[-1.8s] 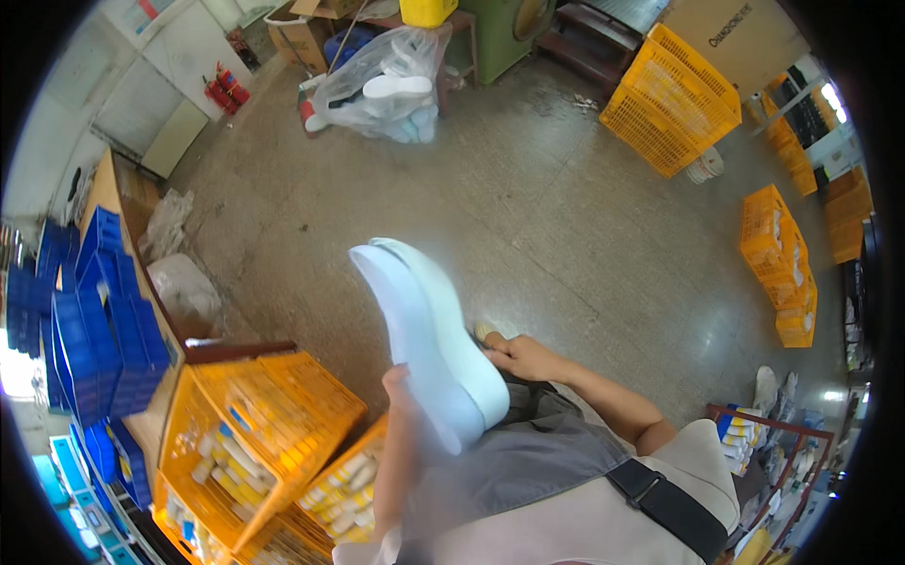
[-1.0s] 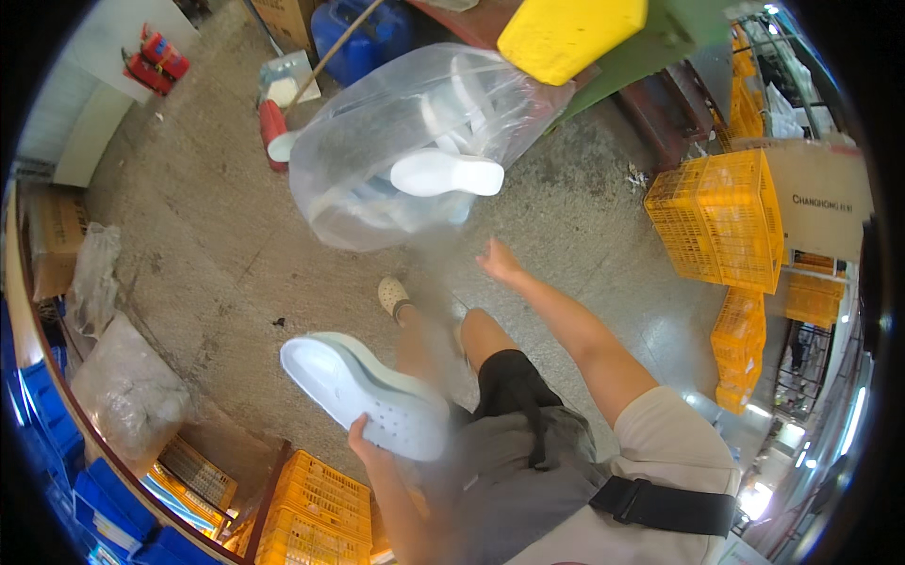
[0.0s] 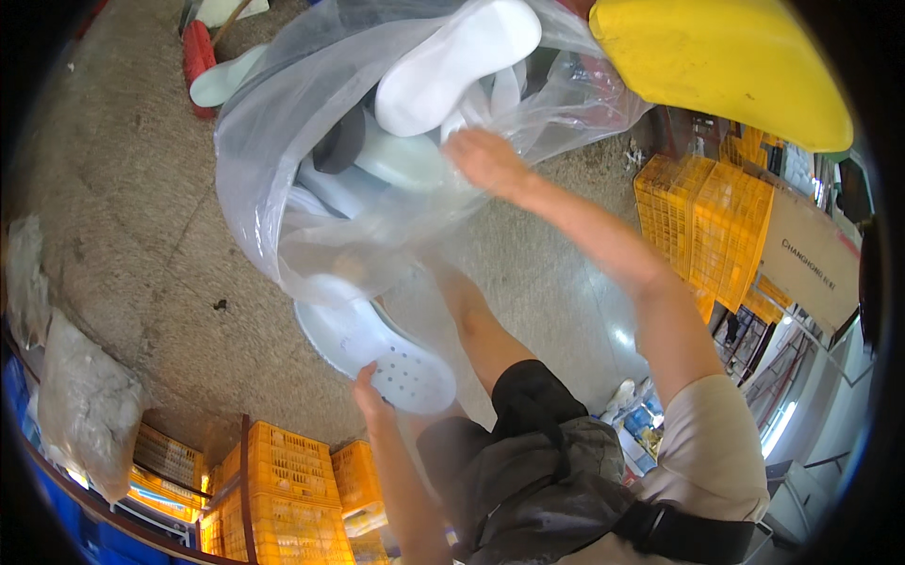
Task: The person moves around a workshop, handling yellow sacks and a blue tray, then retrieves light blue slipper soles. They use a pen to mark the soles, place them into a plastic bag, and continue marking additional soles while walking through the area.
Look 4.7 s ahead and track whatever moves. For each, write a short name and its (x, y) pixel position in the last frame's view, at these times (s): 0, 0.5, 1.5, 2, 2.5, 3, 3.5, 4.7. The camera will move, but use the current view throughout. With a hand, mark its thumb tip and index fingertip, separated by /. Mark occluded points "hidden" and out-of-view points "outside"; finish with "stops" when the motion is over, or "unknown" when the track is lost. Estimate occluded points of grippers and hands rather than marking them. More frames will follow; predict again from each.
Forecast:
stack of pale blue slipper soles: (373, 347) (359, 349) (371, 369) (408, 435) (577, 510) (553, 560) (497, 563) outside
turquoise slipper sole: hidden (395, 153) (463, 164) (623, 330) (545, 553) outside (506, 561) outside
left hand: (372, 364)/(368, 356) (355, 363)/(356, 356) (364, 389)/(370, 373) (391, 451)/(389, 427) (556, 542)/(547, 510) outside/(538, 556) outside/(505, 554) outside
right hand: (450, 152)/(440, 138) (393, 178)/(397, 182) (485, 150)/(477, 153) (574, 450)/(589, 433) (567, 551)/(579, 556) outside outside outside

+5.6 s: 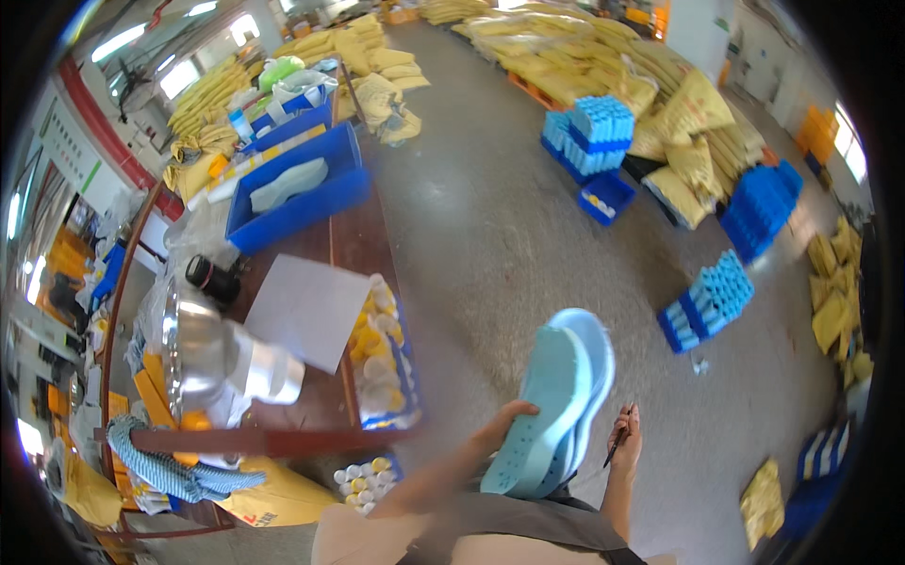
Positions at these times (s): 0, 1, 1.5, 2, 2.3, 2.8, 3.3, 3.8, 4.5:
stack of pale blue slipper soles: (591, 388) (401, 94) (355, 94) (329, 99) (325, 104) (322, 104) (310, 102) (323, 108) (329, 92)
turquoise slipper sole: (544, 410) (423, 106) (372, 92) (348, 92) (346, 93) (341, 97) (342, 95) (344, 98) (348, 89)
black pen: (618, 439) (433, 77) (349, 72) (295, 75) (301, 80) (291, 75) (293, 70) (294, 67) (274, 88)
clear plastic bag of light blue pellets: (300, 93) (300, 93) (300, 93) (293, 103) (294, 111) (293, 84) (300, 80) (295, 114) (298, 99)
left hand: (535, 412)/(543, 419) (416, 100)/(414, 111) (362, 91)/(361, 98) (336, 95)/(335, 102) (336, 97)/(334, 105) (334, 96)/(331, 105) (335, 94)/(333, 103) (342, 96)/(341, 104) (343, 87)/(340, 93)
right hand: (633, 413)/(630, 404) (426, 81)/(429, 74) (321, 76)/(314, 69) (289, 78)/(288, 77) (297, 80)/(295, 78) (293, 78)/(288, 71) (327, 61)/(323, 58) (292, 68)/(292, 67) (275, 87)/(269, 90)

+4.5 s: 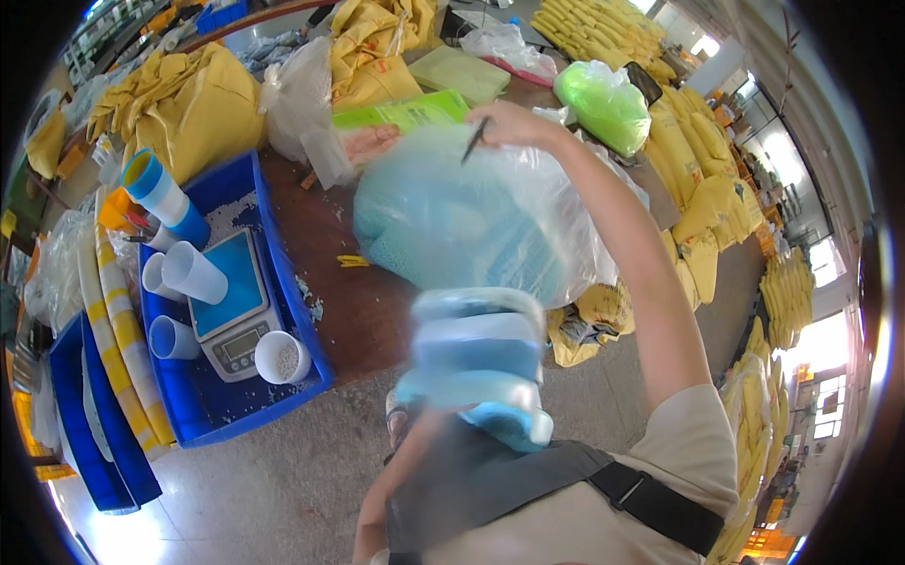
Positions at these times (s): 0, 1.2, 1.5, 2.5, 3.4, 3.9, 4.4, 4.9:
stack of pale blue slipper soles: (477, 332) (563, 363) (569, 378) (534, 346) (535, 349) (530, 347) (530, 352) (523, 362)
turquoise slipper sole: (471, 400) (533, 388) (517, 396) (516, 386) (513, 391) (504, 389) (501, 393) (488, 404)
black pen: (475, 140) (633, 276) (570, 286) hidden outside outside outside (455, 25)
clear plastic bag of light blue pellets: (481, 219) (498, 228) (487, 233) (515, 235) (474, 162) (447, 158) (474, 170) (474, 173)
left hand: (473, 389)/(474, 364) (535, 377)/(548, 346) (509, 387)/(520, 362) (510, 378)/(515, 323) (504, 387)/(509, 325) (496, 385)/(500, 324) (493, 384)/(504, 324) (482, 394)/(495, 335)
right hand: (473, 145)/(469, 125) (619, 294)/(611, 222) (577, 286)/(560, 263) (532, 158)/(518, 159) (463, 22)/(453, 35) (421, 25)/(414, 29) (450, 38)/(443, 54) (481, 41)/(474, 34)

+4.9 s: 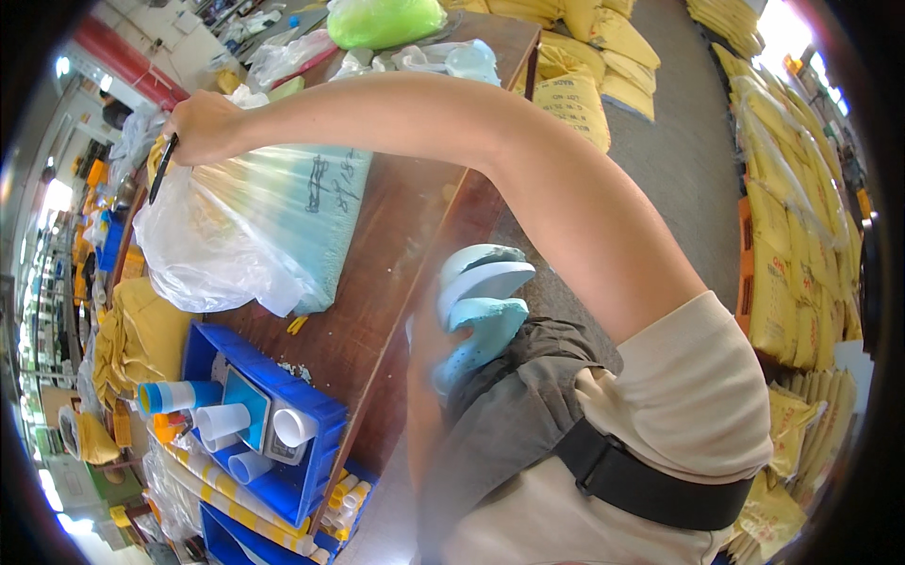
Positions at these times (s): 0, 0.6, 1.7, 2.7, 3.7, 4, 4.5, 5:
stack of pale blue slipper soles: (481, 277) (467, 231) (714, 187) (764, 107) (733, 35) (722, 16) outside outside
turquoise slipper sole: (481, 335) (488, 309) (713, 244) (766, 123) (735, 42) (726, 23) (711, 2) outside
black pen: (163, 168) (291, 112) (773, 213) (781, 118) (745, 39) (736, 21) outside outside
clear plastic bag of light blue pellets: (262, 222) (327, 216) (700, 112) hidden hidden hidden hidden hidden
left hand: (468, 331)/(438, 276) (470, 300)/(460, 277) (710, 232)/(698, 215) (764, 118)/(759, 115) (733, 39)/(729, 38) (725, 21)/(720, 20) outside/(706, 0) outside
right hand: (181, 156)/(180, 151) (288, 107)/(302, 90) (767, 210)/(758, 201) (775, 111)/(777, 110) (740, 35)/(741, 34) (731, 18)/(732, 17) outside outside

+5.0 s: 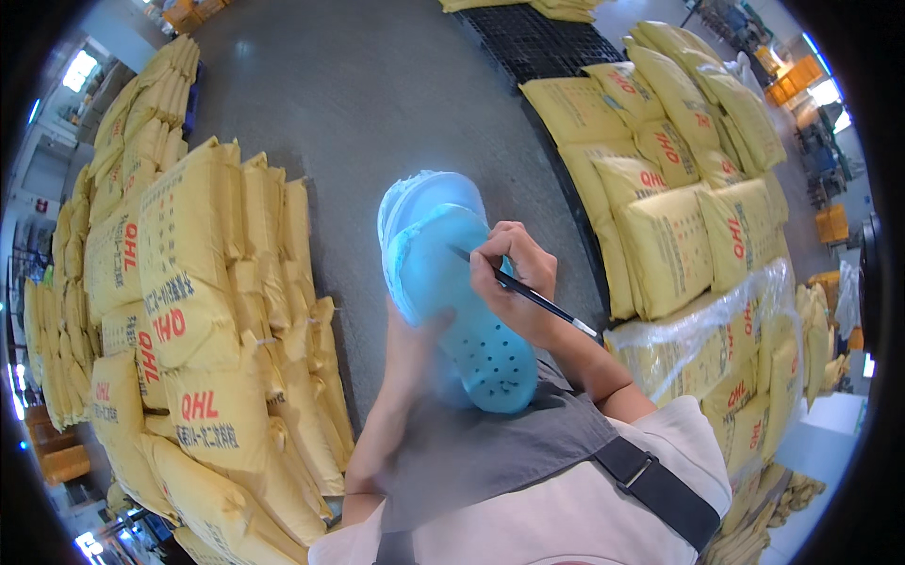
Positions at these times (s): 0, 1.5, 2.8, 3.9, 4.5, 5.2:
stack of pale blue slipper soles: (421, 202) outside outside outside outside outside
turquoise slipper sole: (464, 305) outside outside outside outside outside
black pen: (527, 292) outside outside outside outside outside
left hand: (449, 313)/(431, 276) outside outside outside outside outside
right hand: (475, 260)/(486, 260) outside outside outside outside outside

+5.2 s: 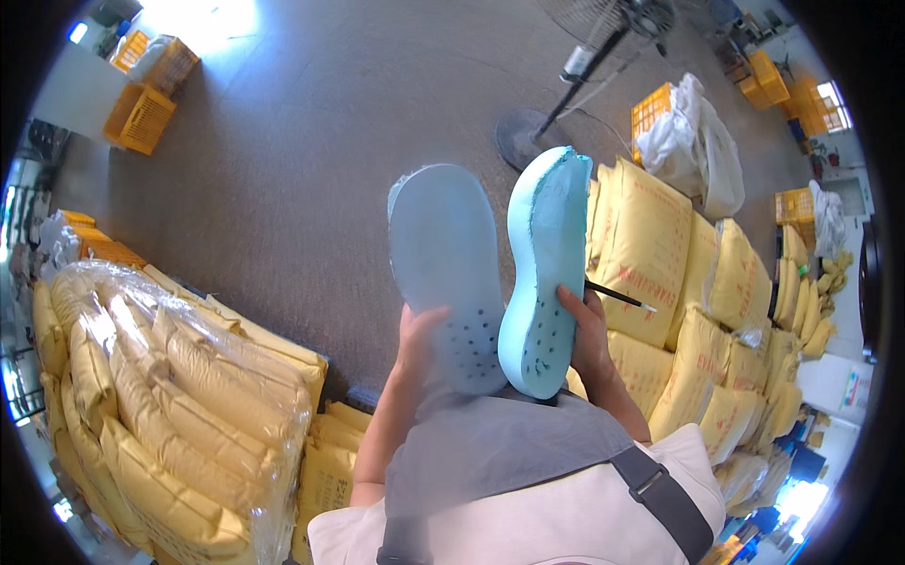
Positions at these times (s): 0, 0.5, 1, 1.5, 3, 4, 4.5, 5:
stack of pale blue slipper soles: (450, 278) (285, 48) outside outside outside outside outside outside
turquoise slipper sole: (544, 271) (366, 3) outside outside outside outside outside outside
black pen: (615, 295) outside outside outside outside outside outside outside
left hand: (440, 305)/(444, 278) (279, 46)/(271, 62) outside outside outside outside outside outside
right hand: (559, 288)/(552, 274) outside outside outside outside outside outside outside

